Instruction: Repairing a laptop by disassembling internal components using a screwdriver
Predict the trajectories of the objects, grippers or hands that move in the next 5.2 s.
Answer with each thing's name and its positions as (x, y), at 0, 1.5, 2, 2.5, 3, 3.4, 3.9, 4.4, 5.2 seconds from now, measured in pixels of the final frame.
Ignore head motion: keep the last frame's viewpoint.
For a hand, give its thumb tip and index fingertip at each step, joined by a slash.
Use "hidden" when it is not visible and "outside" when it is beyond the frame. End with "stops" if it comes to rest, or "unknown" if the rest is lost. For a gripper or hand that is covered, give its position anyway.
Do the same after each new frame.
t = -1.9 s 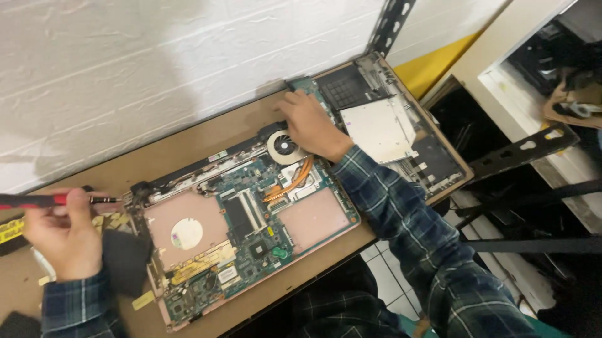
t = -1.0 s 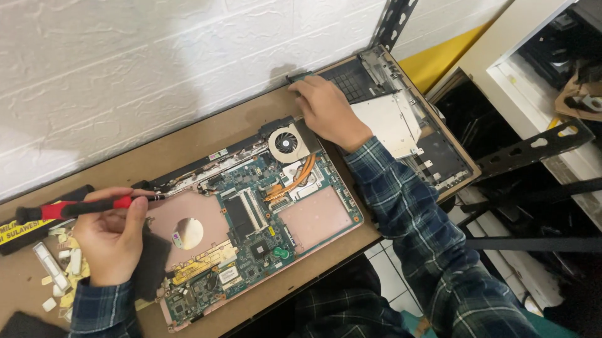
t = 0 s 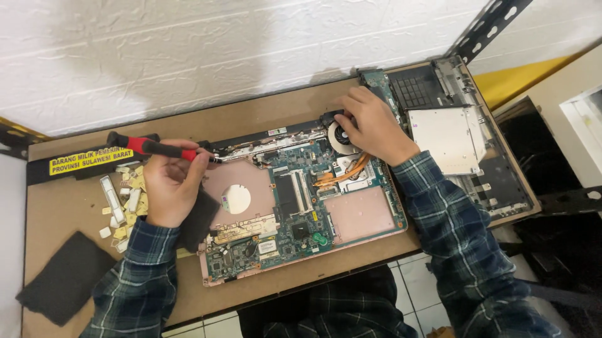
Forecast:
red and black screwdriver: (162, 149) (193, 203) (171, 231) (130, 173) (136, 139) (150, 127) (132, 134) (250, 203) (170, 162)
black rectangular pad: (199, 222) (191, 231) (182, 204) (137, 195) stops
left hand: (204, 154)/(197, 147) (177, 193)/(185, 189) (178, 217)/(164, 218) (157, 153)/(148, 162) (162, 129)/(161, 134) (184, 132)/(183, 129) (171, 129)/(170, 123) (286, 205)/(290, 199) (197, 147)/(208, 143)
right hand: (338, 117)/(332, 105) (337, 118)/(330, 106) (337, 119)/(328, 108) (336, 118)/(330, 108) (330, 122)/(336, 113) (324, 123)/(328, 110) (327, 121)/(328, 111) (317, 137)/(312, 134) (338, 230)/(326, 204)

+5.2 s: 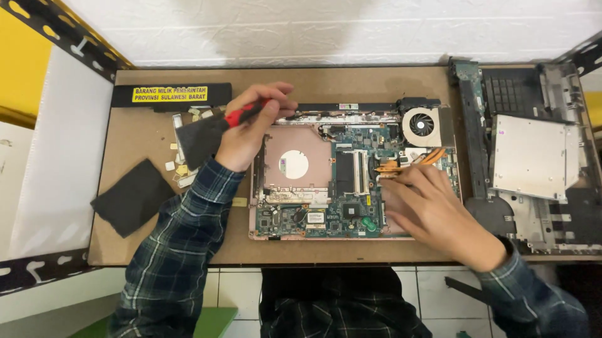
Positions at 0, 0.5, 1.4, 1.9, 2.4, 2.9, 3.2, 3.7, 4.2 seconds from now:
red and black screwdriver: (248, 112) (315, 203) (305, 205) (251, 257) (262, 256) (235, 220) (251, 199) (256, 187) (244, 193)
pink laptop with exposed motherboard: (354, 172) (354, 172) (361, 168) (364, 165) (359, 168) (355, 169) (355, 169) (355, 168) (358, 164)
left hand: (278, 102)/(286, 100) (340, 206)/(332, 179) (340, 206)/(333, 179) (273, 228)/(268, 207) (280, 235)/(277, 219) (256, 195)/(240, 173) (265, 181)/(248, 168) (268, 173)/(252, 164) (261, 169)/(247, 166)
right hand: (388, 219)/(382, 190) (408, 235)/(406, 215) (427, 227)/(431, 226) (440, 219)/(444, 215) (418, 228)/(421, 226) (478, 177)/(477, 160) (452, 145)/(464, 129) (430, 133)/(458, 126) (446, 132)/(463, 123)

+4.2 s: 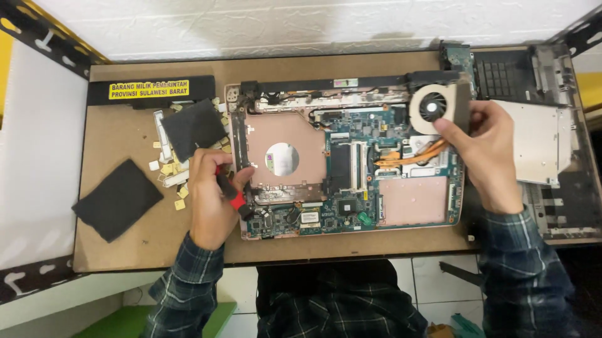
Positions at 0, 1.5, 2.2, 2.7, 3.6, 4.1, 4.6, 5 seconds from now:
red and black screwdriver: (230, 192) (208, 215) (195, 218) (197, 225) (198, 219) (195, 218) (195, 214) (195, 213)
pink laptop with exposed motherboard: (348, 158) (365, 161) (366, 161) (366, 161) (364, 164) (362, 169) (359, 177) (362, 176)
left hand: (248, 167)/(233, 164) (237, 182)/(220, 177) (217, 182)/(223, 186) (218, 186)/(223, 183) (220, 186)/(220, 186) (218, 187)/(214, 187) (217, 180)/(212, 180) (218, 178)/(215, 179)
right hand: (438, 121)/(454, 111) (509, 156)/(543, 152) (508, 159)/(543, 152) (509, 155)/(544, 151) (499, 166)/(564, 109) (500, 180)/(583, 138) (510, 194)/(601, 173) (507, 194)/outside

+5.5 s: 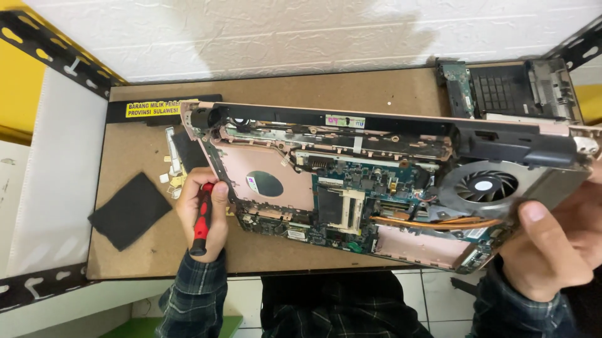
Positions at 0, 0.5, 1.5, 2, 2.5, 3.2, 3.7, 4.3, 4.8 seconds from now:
red and black screwdriver: (202, 216) (205, 210) (210, 214) (201, 224) (198, 237) (203, 206) (210, 202) (230, 202) (243, 198)
pink laptop with exposed motherboard: (357, 185) (360, 185) (347, 170) (352, 168) (367, 164) (340, 159) (332, 164) (347, 163) (355, 170)
left hand: (222, 183)/(220, 184) (221, 178)/(219, 179) (226, 181)/(224, 183) (223, 188)/(231, 184) (225, 193)/(240, 184) (217, 177)/(229, 171) (221, 177)/(231, 173) (239, 179)/(245, 177) (249, 178)/(252, 181)
right hand: (537, 213)/(569, 161) (537, 203)/(557, 162) (477, 150)/(495, 134) (488, 127)/(491, 123) (495, 123)/(502, 143) (451, 119)/(445, 118) (435, 121)/(431, 119) (458, 113)/(467, 121) (437, 120)/(454, 120)

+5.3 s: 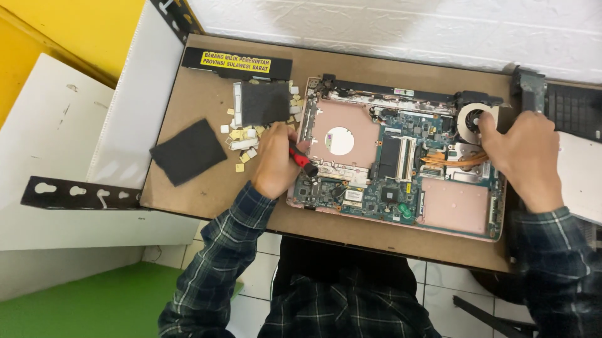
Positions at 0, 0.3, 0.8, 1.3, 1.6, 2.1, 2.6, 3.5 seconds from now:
red and black screwdriver: (298, 157) (301, 162) (258, 171) (265, 161) (257, 175) (274, 178) (274, 182) (310, 190)
left hand: (309, 142)/(295, 144) (307, 145)/(296, 148) (279, 146)/(290, 138) (301, 172)/(308, 175) (293, 185)/(292, 182) (305, 188)/(302, 186) (307, 192)/(302, 188) (315, 197)/(313, 196)
right hand: (486, 114)/(515, 152) (482, 115)/(512, 144) (374, 228)/(375, 212) (326, 242)/(329, 209) (326, 241)/(328, 205) (330, 241)/(328, 204) (328, 241)/(328, 204) (298, 197)/(298, 191)

